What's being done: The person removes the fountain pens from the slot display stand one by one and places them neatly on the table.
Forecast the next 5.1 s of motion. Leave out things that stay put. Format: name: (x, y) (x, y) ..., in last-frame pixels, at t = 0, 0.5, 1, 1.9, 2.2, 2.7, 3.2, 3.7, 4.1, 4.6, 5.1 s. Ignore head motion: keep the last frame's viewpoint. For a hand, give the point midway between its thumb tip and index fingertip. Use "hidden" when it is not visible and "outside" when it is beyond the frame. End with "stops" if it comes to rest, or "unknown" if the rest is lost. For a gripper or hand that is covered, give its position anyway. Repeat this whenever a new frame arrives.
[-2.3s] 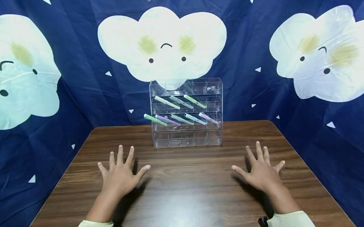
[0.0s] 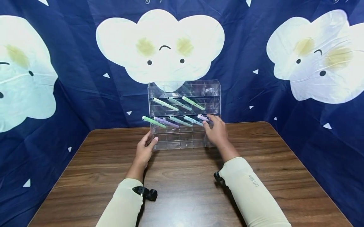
pale pink fountain pen: (206, 120) (206, 120) (205, 119) (202, 110) (200, 110) (194, 125) (187, 144) (177, 154) (171, 160) (167, 167) (166, 169)
right hand: (200, 118) (200, 119) (201, 119) (199, 110) (196, 113) (188, 122) (178, 134) (170, 144) (164, 150) (159, 157) (159, 159)

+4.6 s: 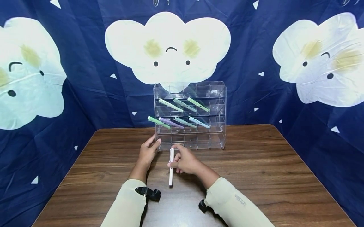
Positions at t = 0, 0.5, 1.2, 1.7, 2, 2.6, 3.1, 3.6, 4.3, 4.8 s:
right hand: (164, 157) (164, 160) (163, 162) (163, 161) (163, 161) (168, 153) (176, 144) (185, 135) (191, 125) (191, 121)

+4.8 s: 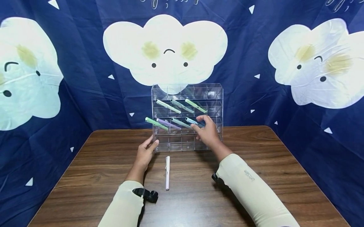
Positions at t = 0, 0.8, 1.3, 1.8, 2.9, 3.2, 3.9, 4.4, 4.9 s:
light blue fountain pen: (196, 124) (196, 124) (196, 122) (195, 118) (196, 120) (195, 125) (189, 141) (183, 150) (177, 160)
right hand: (189, 122) (188, 123) (189, 122) (188, 117) (189, 117) (188, 123) (182, 129) (176, 139) (171, 149)

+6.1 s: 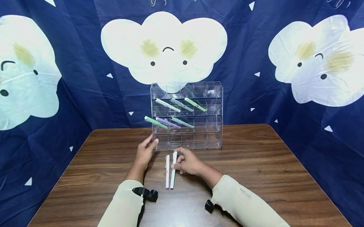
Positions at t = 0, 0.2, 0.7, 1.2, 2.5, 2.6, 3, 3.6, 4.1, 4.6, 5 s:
right hand: (167, 159) (167, 160) (167, 162) (167, 162) (172, 156) (173, 155) (174, 144) (176, 127) (176, 122) stops

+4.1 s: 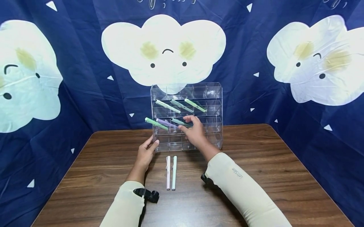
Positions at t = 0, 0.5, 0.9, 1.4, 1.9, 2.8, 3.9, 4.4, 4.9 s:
teal fountain pen: (183, 124) (182, 123) (182, 123) (182, 123) (185, 121) (187, 115) (188, 134) (188, 143) (185, 157)
right hand: (176, 123) (174, 122) (173, 123) (173, 122) (178, 120) (180, 110) (184, 121) (182, 133) (177, 148)

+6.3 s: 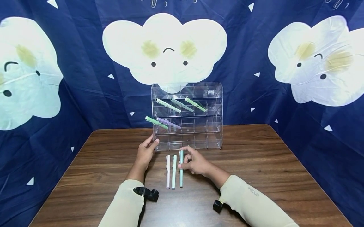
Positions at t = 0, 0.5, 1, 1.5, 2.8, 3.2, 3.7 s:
right hand: (174, 158) (173, 160) (173, 162) (174, 161) (174, 157) (171, 146) (170, 128)

